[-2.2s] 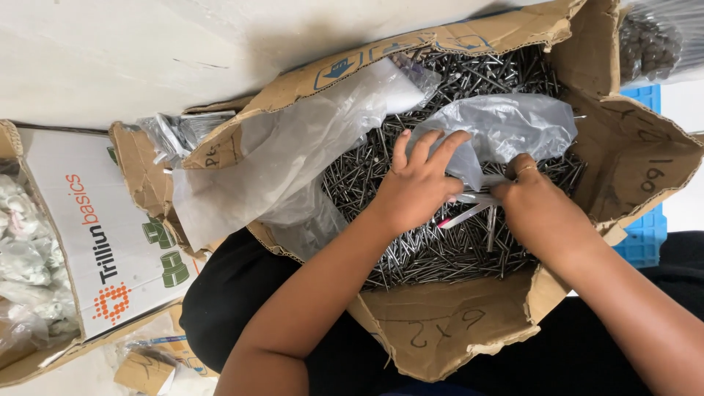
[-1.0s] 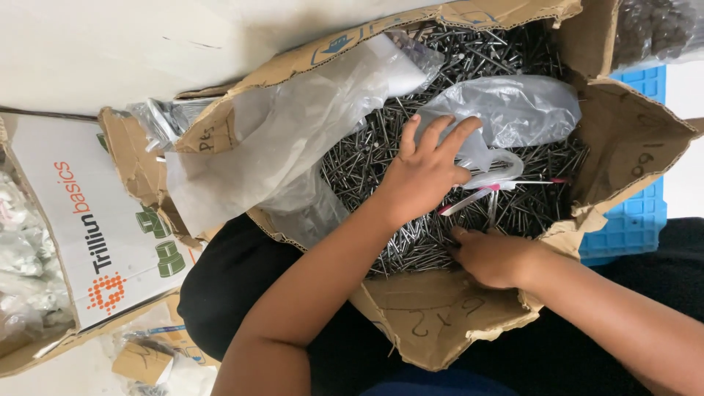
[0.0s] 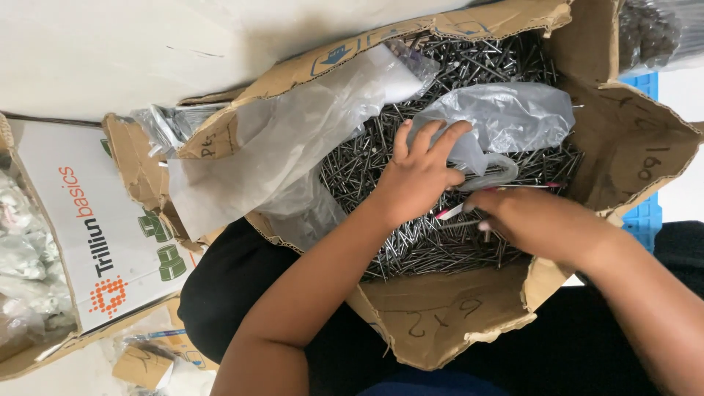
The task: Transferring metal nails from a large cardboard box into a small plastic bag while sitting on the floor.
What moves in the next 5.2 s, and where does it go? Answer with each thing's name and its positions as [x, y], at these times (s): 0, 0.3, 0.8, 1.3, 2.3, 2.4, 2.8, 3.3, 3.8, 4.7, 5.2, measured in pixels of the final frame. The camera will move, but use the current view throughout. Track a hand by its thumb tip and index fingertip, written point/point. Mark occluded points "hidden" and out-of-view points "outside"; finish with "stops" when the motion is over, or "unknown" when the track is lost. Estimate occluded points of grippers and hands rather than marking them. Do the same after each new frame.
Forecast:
left hand: [444, 185]/[450, 188] [443, 185]/[449, 187] [448, 182]/[450, 182] [448, 171]/[448, 177] [445, 181]/[448, 183] [445, 180]/[450, 180] [446, 181]/[453, 181] [449, 173]/[447, 178] [450, 174]/[448, 180] [448, 171]/[448, 170] [453, 189]/[455, 191]
right hand: [489, 232]/[473, 210] [542, 171]/[518, 153] [512, 173]/[497, 160] [503, 167]/[516, 161] [498, 177]/[499, 168] [496, 181]/[497, 168] [506, 179]/[493, 168] [493, 186]/[489, 164] [503, 186]/[504, 174] [481, 288]/[471, 264] [463, 285]/[467, 261]

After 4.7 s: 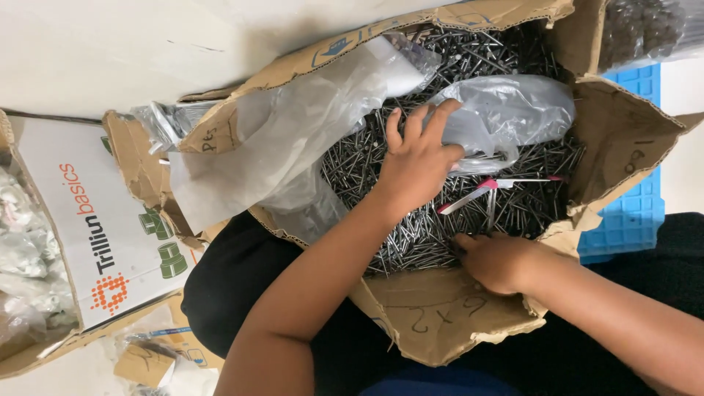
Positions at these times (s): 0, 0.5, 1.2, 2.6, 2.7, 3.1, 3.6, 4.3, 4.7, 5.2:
small bunch of metal nails: hidden hidden [524, 187] [479, 170] [476, 175] hidden hidden hidden hidden hidden
left hand: [449, 163]/[449, 163] [453, 182]/[456, 184] [442, 174]/[455, 182] [451, 170]/[450, 171] [452, 171]/[449, 173] stops
right hand: [482, 282]/[471, 258] [463, 279]/[468, 255] [529, 204]/[515, 193] [503, 178]/[485, 164] [498, 182]/[491, 168] [513, 188]/[490, 180] [473, 250]/[469, 254] [465, 264]/[456, 263] [440, 260]/[434, 258] [506, 152]/[512, 139]

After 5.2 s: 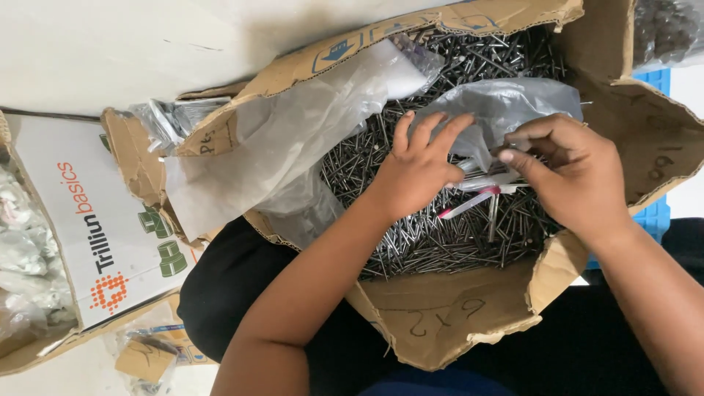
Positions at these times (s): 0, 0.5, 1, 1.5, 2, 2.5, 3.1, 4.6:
small bunch of metal nails: [506, 148] [487, 162] hidden hidden hidden hidden hidden hidden
right hand: [508, 159]/[513, 145] [485, 174]/[505, 175] [502, 165]/[513, 158] [505, 175]/[511, 155] [504, 180]/[502, 157] [470, 268]/[453, 264] [472, 251]/[470, 261] [501, 166]/[503, 153]

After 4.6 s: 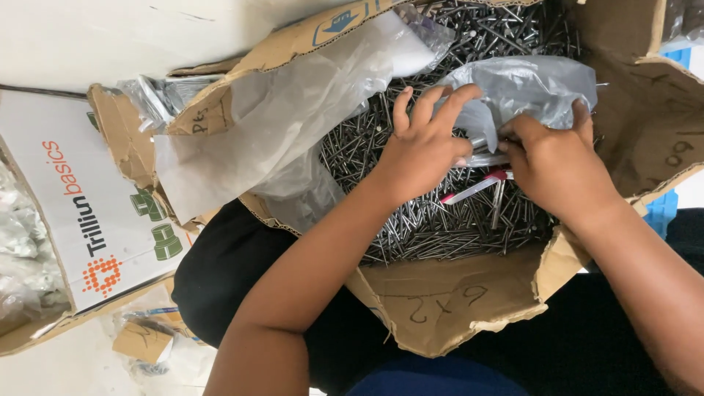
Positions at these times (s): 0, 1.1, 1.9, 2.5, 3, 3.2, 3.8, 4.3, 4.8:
small translucent plastic bag: [513, 97] [510, 95] [521, 95] [525, 95] [525, 96] [525, 98] [529, 93] [522, 96] [521, 98]
left hand: [455, 158]/[454, 165] [466, 151]/[465, 152] [475, 155]/[459, 160] [463, 147]/[455, 145] [451, 148]/[453, 147] [453, 143]/[458, 144] [454, 143]/[458, 149] [459, 157]/[458, 163] [463, 157]/[458, 158]
right hand: [513, 147]/[515, 134] [514, 167]/[514, 151] [538, 140]/[520, 135] [511, 170]/[521, 128] [521, 184]/[512, 117] [518, 172]/[510, 141] [537, 169]/[533, 132] [474, 262]/[458, 248] [468, 259]/[472, 255]

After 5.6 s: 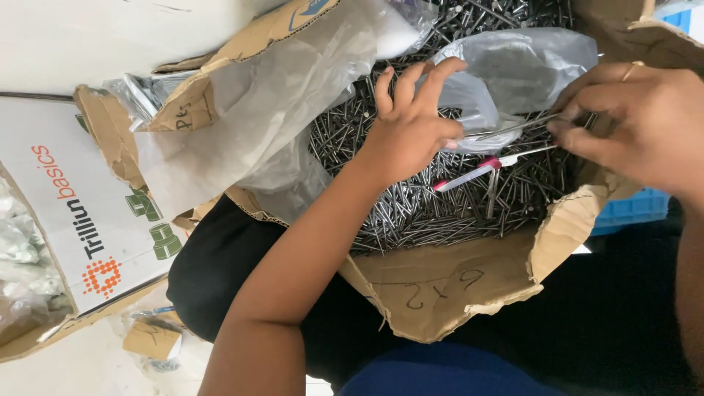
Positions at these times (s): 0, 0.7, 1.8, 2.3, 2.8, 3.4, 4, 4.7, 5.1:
small translucent plastic bag: [508, 75] [500, 72] [489, 66] [485, 68] [487, 64] [475, 68] [484, 72] [488, 81] [508, 78]
small bunch of metal nails: [517, 126] [481, 137] hidden hidden hidden hidden hidden hidden hidden
left hand: [451, 138]/[445, 145] [436, 144]/[444, 153] [471, 159]/[461, 165] [477, 163]/[467, 165] [490, 162]/[475, 170] [507, 171]/[501, 178] [437, 145]/[428, 149] [428, 110]/[423, 111] [430, 114]/[425, 115]
right hand: [567, 128]/[580, 122] [507, 141]/[508, 121] [503, 129]/[501, 70] [506, 126]/[498, 58] [503, 140]/[498, 110] [504, 148]/[480, 101] [513, 145]/[494, 94] [474, 148]/[454, 125] [468, 152]/[449, 133]

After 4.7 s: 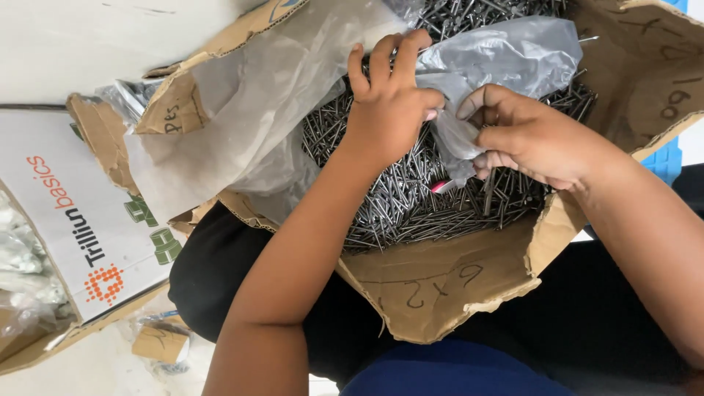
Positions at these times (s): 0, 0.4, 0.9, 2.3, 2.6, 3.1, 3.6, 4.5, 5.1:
small translucent plastic bag: [493, 70] [514, 66] [513, 62] [494, 73] [497, 70] [499, 59] stops
small bunch of metal nails: hidden hidden hidden hidden [487, 221] [495, 93] [471, 116] hidden hidden
left hand: [431, 104]/[426, 105] [433, 108]/[428, 109] [433, 116]/[431, 119] [434, 140]/[431, 146] [432, 140]/[433, 145] [439, 131]/[437, 139] [442, 120]/[431, 128] [438, 128]/[427, 135] [442, 130]/[431, 134]
right hand: [480, 142]/[459, 118] [474, 147]/[453, 128] [492, 136]/[468, 133] [470, 237]/[475, 245] [456, 254]/[441, 244] [495, 97]/[505, 73] [467, 122]/[484, 114] [491, 124]/[488, 97] [512, 132]/[497, 131]

